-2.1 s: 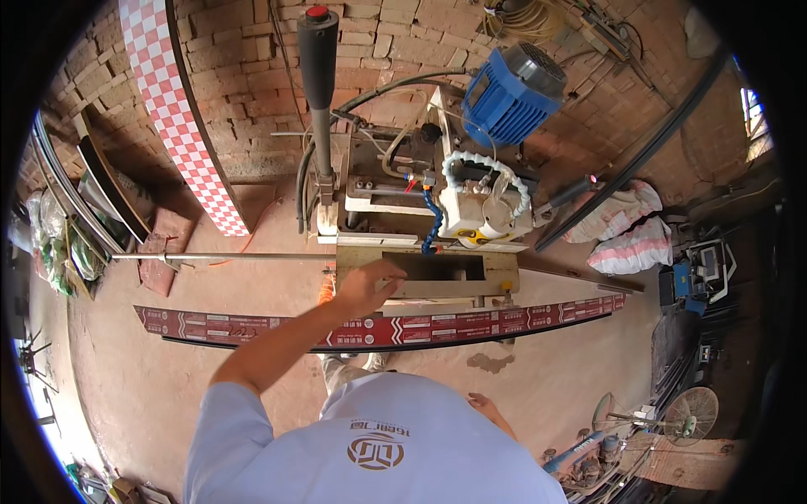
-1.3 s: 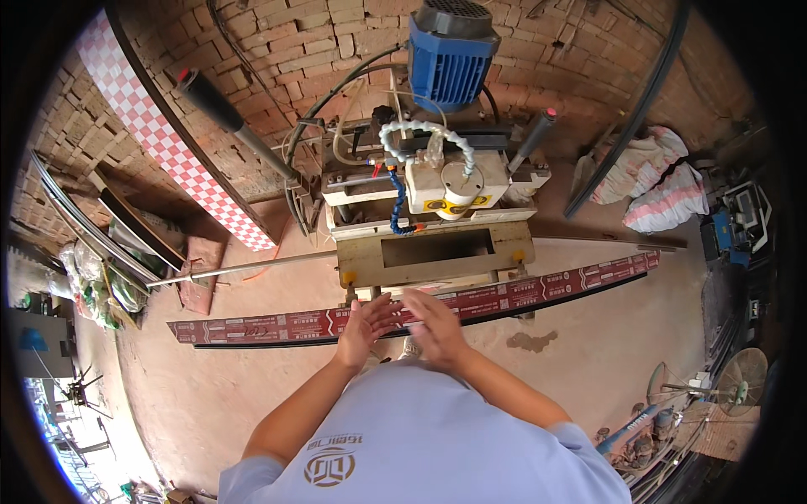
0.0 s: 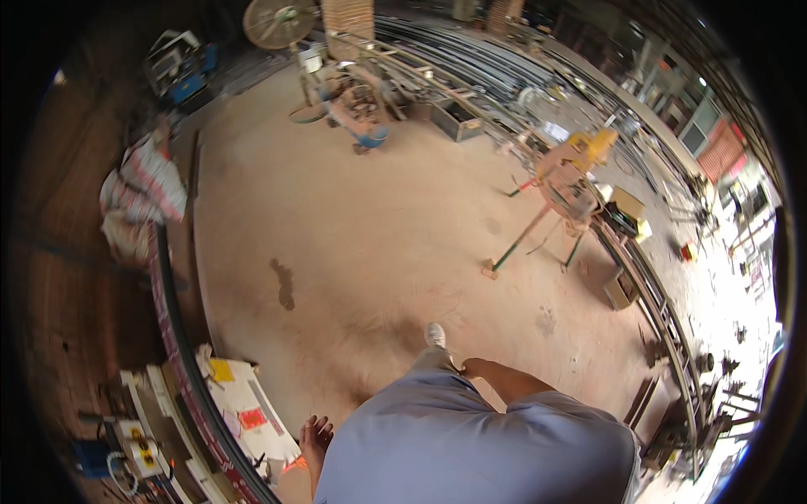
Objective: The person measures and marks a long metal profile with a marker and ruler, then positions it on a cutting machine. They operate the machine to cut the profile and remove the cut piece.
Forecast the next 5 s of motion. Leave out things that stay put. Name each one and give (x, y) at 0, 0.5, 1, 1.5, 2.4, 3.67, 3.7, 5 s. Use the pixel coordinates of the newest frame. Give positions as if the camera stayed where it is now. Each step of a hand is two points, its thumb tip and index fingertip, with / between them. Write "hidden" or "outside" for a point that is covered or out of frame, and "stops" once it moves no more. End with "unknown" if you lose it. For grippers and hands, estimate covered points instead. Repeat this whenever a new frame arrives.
silver metal lock body: hidden hidden hidden (503, 131) (503, 131) (503, 131) (499, 130) (393, 100)
left hand: (304, 422)/(313, 417) (382, 361)/(376, 361) (371, 317)/(367, 320) (367, 192)/(363, 200) (356, 170)/(353, 178) (372, 123)/(369, 127) (373, 123)/(369, 127) (386, 107)/(382, 113)
right hand: (457, 377)/(464, 374) (514, 321)/(514, 320) (512, 306)/(512, 308) (485, 249)/(486, 250) (480, 135)/(482, 137) (498, 135)/(500, 135) (498, 138)/(501, 138) (390, 90)/(387, 96)

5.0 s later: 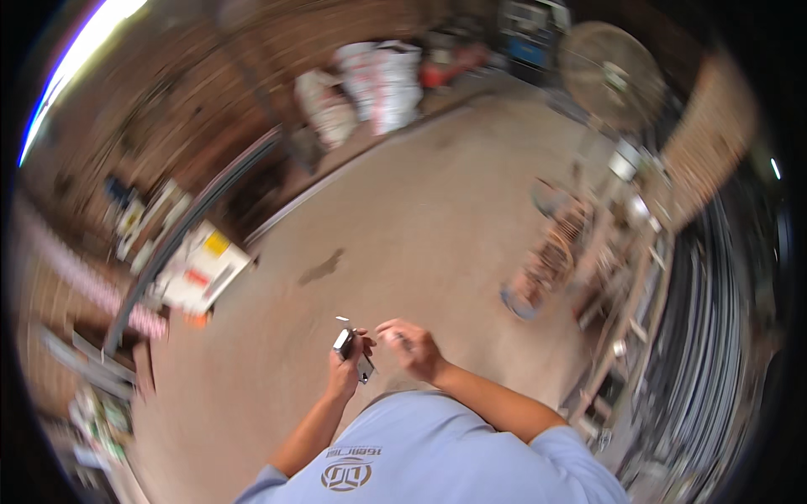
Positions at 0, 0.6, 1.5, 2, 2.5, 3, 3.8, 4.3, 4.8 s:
long black metal profile with red printed film: (177, 233) (177, 233) (177, 233) (177, 233) (177, 233) (177, 233) (177, 233) (177, 233) (198, 290)
white marker pen: (402, 339) (276, 310) (169, 264) (157, 261) (162, 246) (162, 241) (165, 237) (172, 231) (180, 229)
silver metal lock body: (352, 350) (257, 346) (157, 304) (143, 287) (135, 273) (128, 275) (151, 285) (147, 276) (147, 276)
left hand: (360, 339)/(365, 335) (277, 344)/(272, 343) (169, 297)/(170, 301) (152, 282)/(154, 285) (142, 267)/(144, 273) (130, 268)/(135, 272) (160, 280)/(160, 272) (152, 277)/(148, 264) (154, 288)/(147, 280)
right hand: (392, 336)/(383, 334) (267, 304)/(272, 324) (168, 269)/(169, 271) (156, 268)/(157, 268) (159, 256)/(160, 250) (159, 248)/(161, 242) (165, 236)/(165, 234) (172, 232)/(174, 230) (179, 237)/(178, 230)

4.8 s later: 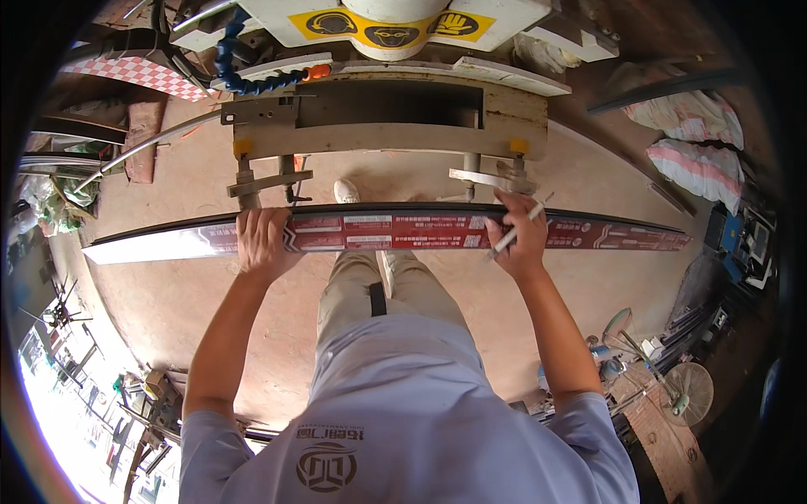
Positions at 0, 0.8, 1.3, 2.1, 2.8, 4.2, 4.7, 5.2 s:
long black metal profile with red printed film: (391, 229) (386, 241) (386, 243) (388, 245) (388, 242) (321, 230) stops
white marker pen: (517, 229) (518, 285) (484, 291) (481, 289) (483, 288) (361, 294) stops
left hand: (306, 233)/(288, 212) (292, 247)/(279, 239) (292, 250)/(276, 244) (293, 250)/(276, 243) (291, 248)/(274, 238) (301, 247)/(301, 245) stops
right hand: (489, 219)/(509, 221) (500, 283)/(491, 253) (459, 284)/(465, 275) (459, 274)/(464, 268) (459, 269)/(463, 263) (351, 282)/(344, 276) stops

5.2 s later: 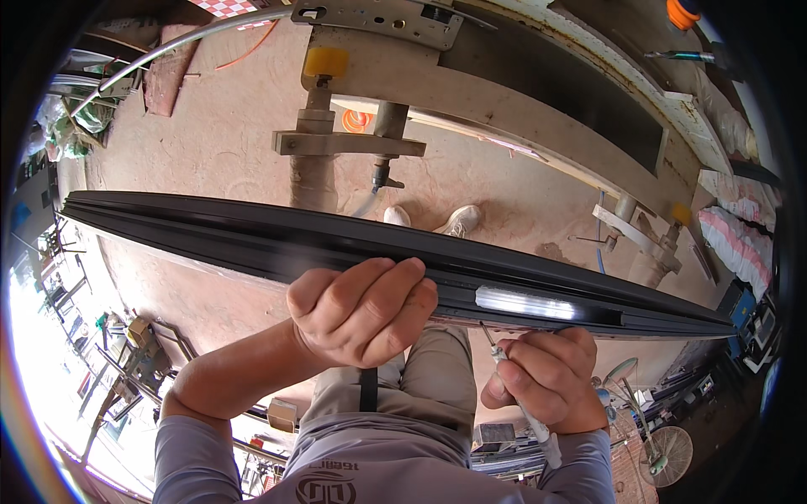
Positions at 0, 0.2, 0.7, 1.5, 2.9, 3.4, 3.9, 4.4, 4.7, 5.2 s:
long black metal profile with red printed film: (488, 285) (487, 285) (487, 284) (491, 289) (485, 307) (488, 301) (483, 284) (500, 287) (509, 286) (534, 272)
white marker pen: (525, 403) (525, 403) (525, 401) (544, 407) (598, 367) (603, 366) (611, 301) (579, 211) (599, 192) (585, 142)
left hand: (415, 289)/(428, 289) (416, 289)/(429, 289) (416, 288)/(430, 283) (417, 286)/(425, 287) (427, 328)/(418, 332) (429, 319)/(420, 328) (424, 295)/(438, 297) (436, 254)/(449, 232) (432, 259)/(445, 233) (434, 246)/(445, 202)
right hand: (497, 368)/(502, 368) (498, 368)/(501, 369) (497, 363)/(505, 366) (503, 386)/(512, 390) (526, 377)/(537, 340) (503, 357)/(521, 337) (530, 305)/(536, 299) (565, 174)/(553, 211) (594, 167)/(569, 210) (565, 117)/(558, 184)

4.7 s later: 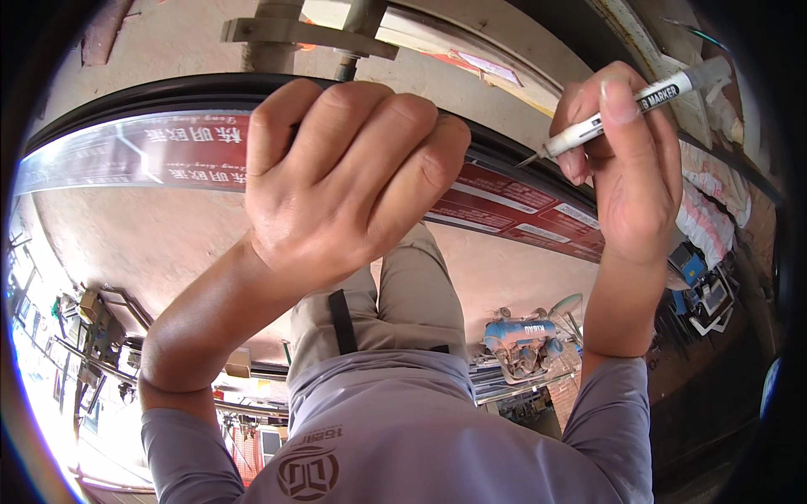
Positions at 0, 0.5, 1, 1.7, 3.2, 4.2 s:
long black metal profile with red printed film: (511, 195) (535, 184) (535, 182) (526, 179) stops
white marker pen: (624, 111) (608, 63) (593, 58) (582, 73) (617, 86) (626, 89)
left hand: (413, 162)/(445, 126) (415, 148)/(445, 92) (418, 140)/(447, 88) (444, 157)/(454, 77) stops
right hand: (626, 85)/(586, 122) (596, 34)/(571, 95) (586, 27)/(554, 86) (582, 29)/(562, 76) (599, 59)/(570, 76) (636, 63)/(593, 75)

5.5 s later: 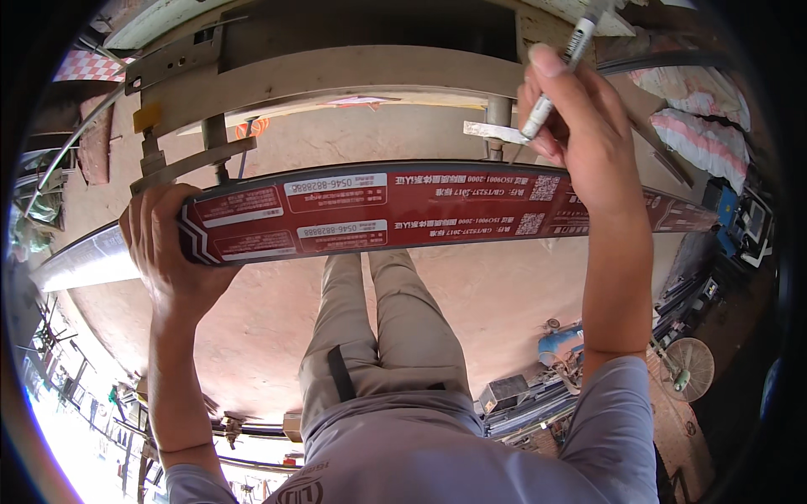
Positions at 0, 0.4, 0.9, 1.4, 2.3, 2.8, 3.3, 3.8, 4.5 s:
long black metal profile with red printed film: (359, 210) (350, 211) (345, 207) (340, 206) (341, 207) (343, 207) (364, 189) (327, 162) (326, 156)
white marker pen: (561, 69) (522, 82) (514, 98) (514, 105) (531, 105) (532, 109) (612, 232) (546, 190) (594, 296)
left hand: (248, 236)/(196, 189) (251, 236)/(195, 189) (246, 238)/(193, 186) (246, 238)/(190, 184) (245, 240)/(191, 183) (247, 238)/(191, 181) (252, 223)/(204, 169) (259, 224)/(208, 144) (186, 95)/(171, 60)
right hand: (541, 55)/(540, 107) (495, 70)/(492, 113) (494, 71)/(494, 106) (492, 79)/(490, 106) (507, 84)/(506, 96) (506, 95)/(510, 109) (568, 173)/(573, 159) (504, 208)/(552, 173) (573, 279)/(593, 281)

